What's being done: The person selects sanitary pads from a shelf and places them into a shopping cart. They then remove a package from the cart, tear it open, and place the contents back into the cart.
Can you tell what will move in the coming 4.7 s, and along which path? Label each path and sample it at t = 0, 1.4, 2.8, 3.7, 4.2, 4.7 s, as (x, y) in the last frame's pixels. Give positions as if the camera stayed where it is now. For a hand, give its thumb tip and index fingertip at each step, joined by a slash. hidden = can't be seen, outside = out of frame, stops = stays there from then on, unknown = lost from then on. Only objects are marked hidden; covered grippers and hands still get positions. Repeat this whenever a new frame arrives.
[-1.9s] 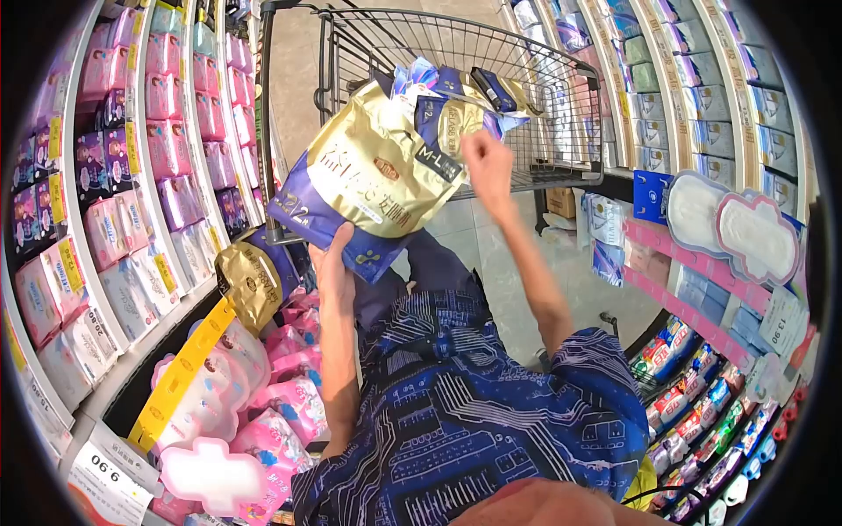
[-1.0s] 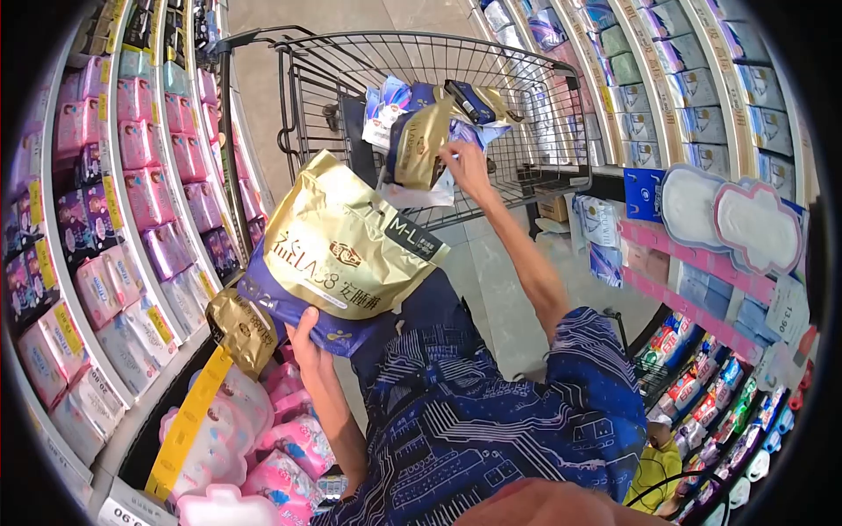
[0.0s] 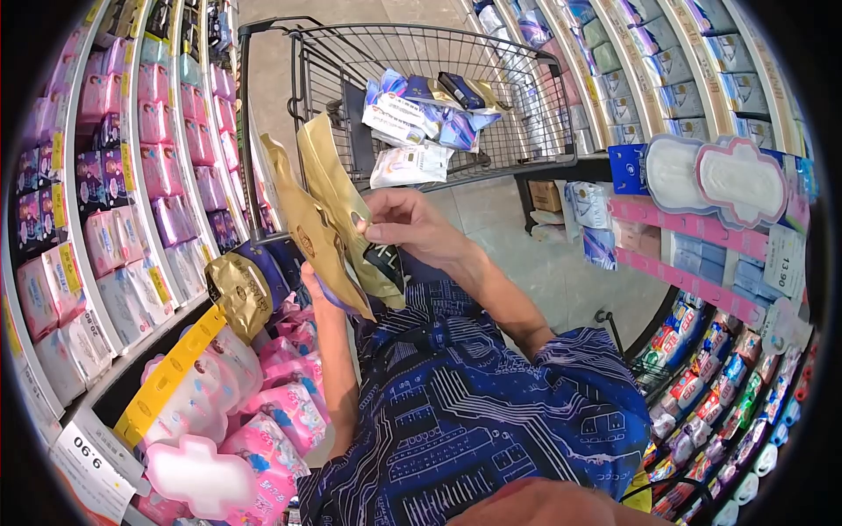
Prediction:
gold and navy sanitary pad package: (305, 234) (246, 249) (192, 362) (203, 346) hidden hidden
gold and navy sanitary pad package: (349, 210) (282, 264) (222, 354) (232, 333) (214, 296) (214, 296)
left hand: (310, 260)/(327, 226) (264, 283)/(234, 276) (194, 348)/(192, 340) (191, 347)/(188, 338) (203, 343)/(184, 338) (244, 278)/(195, 284)
right hand: (367, 233)/(361, 229) (291, 275)/(293, 261) (192, 364)/(185, 362) (188, 341)/(187, 337) (209, 299)/(207, 292) (434, 104)/(439, 106)

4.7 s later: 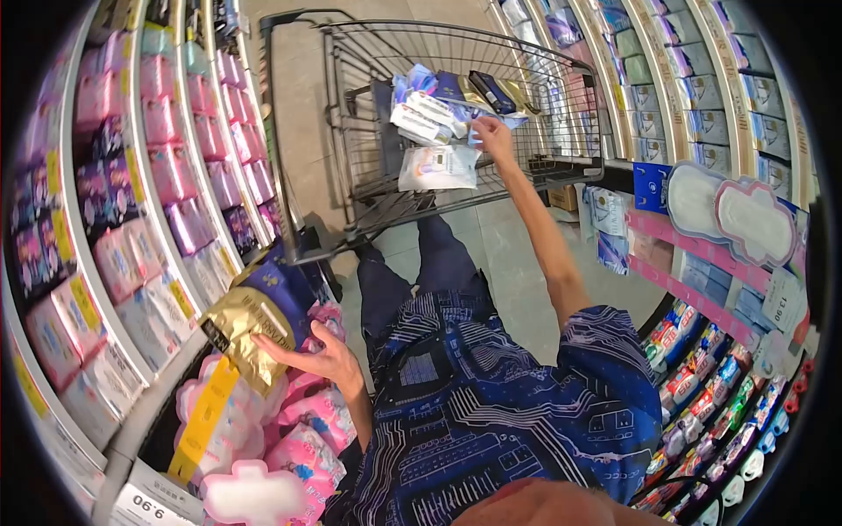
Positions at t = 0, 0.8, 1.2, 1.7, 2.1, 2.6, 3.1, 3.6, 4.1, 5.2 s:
gold and navy sanitary pad package: (500, 93) (493, 98) (451, 113) (451, 151) (474, 136) (538, 101) (525, 103) (506, 124) (518, 121) (455, 132)
gold and navy sanitary pad package: (459, 89) (459, 89) (423, 154) (436, 188) (470, 168) (508, 122) (485, 114) (474, 136) (480, 138) (492, 152)
left hand: (308, 323)/(261, 335) (379, 221)/(344, 200) (395, 194)/(364, 170) (399, 204)/(373, 182) (399, 210)/(377, 191) (403, 211)/(383, 194) (400, 206)/(384, 191) (397, 213)/(381, 198) (377, 236)/(361, 217) (249, 384)/(225, 386)
right hand: (472, 122)/(475, 121) (495, 99)/(493, 104) (470, 123)/(461, 126) (461, 160)/(462, 161) (492, 135)/(490, 141) (542, 113)/(545, 120) (526, 114)/(528, 119) (507, 135)/(511, 140) (524, 134)/(525, 139) (455, 146)/(460, 133)

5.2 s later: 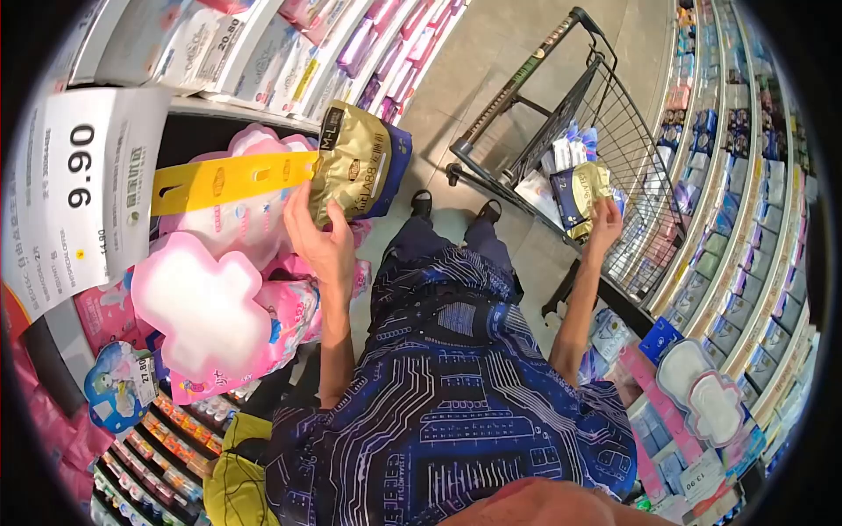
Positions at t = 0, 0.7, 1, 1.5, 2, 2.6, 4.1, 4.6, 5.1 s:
gold and navy sanitary pad package: (360, 164) (358, 163) (365, 171) (359, 167) (416, 204) (538, 267) (482, 239) (423, 223) (392, 200)
gold and navy sanitary pad package: (583, 192) (584, 194) (584, 194) (584, 194) (584, 194) (585, 192) (499, 209) (441, 199) (390, 171)
left hand: (328, 204)/(306, 182) (322, 202)/(306, 188) (321, 195)/(309, 184) (326, 194)/(310, 181) (372, 215)/(380, 203) (554, 222)/(547, 234) (420, 203)/(413, 204) (369, 194)/(362, 192) (320, 198)/(297, 179)
right hand: (601, 201)/(606, 197) (343, 129)/(350, 104) (365, 126)/(373, 120) (353, 137)/(357, 132) (492, 194)/(492, 191) (610, 207)/(618, 217) (534, 212)/(511, 217) (429, 208)/(434, 201) (424, 198)/(407, 176)

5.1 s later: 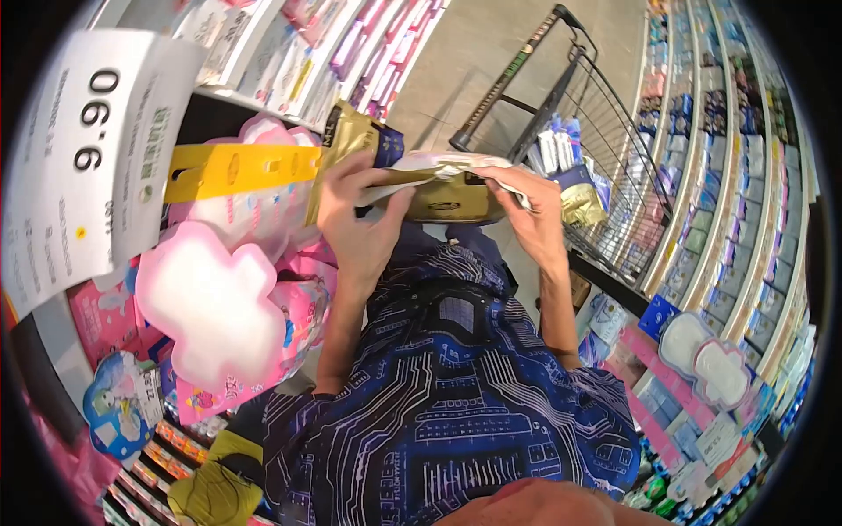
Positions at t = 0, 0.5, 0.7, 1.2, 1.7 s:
gold and navy sanitary pad package: (441, 195) (397, 215) (376, 206) (358, 181) (353, 174)
gold and navy sanitary pad package: (447, 166) (417, 174) (401, 160) (385, 141) (378, 135)
left hand: (395, 188)/(375, 168) (288, 206)/(250, 186) (287, 172)/(291, 162) (292, 166)/(306, 164) (283, 161)/(296, 155)
right hand: (492, 188)/(481, 168) (439, 167)/(413, 152) (406, 151)/(368, 137) (371, 130)/(343, 112) (358, 120)/(338, 108)

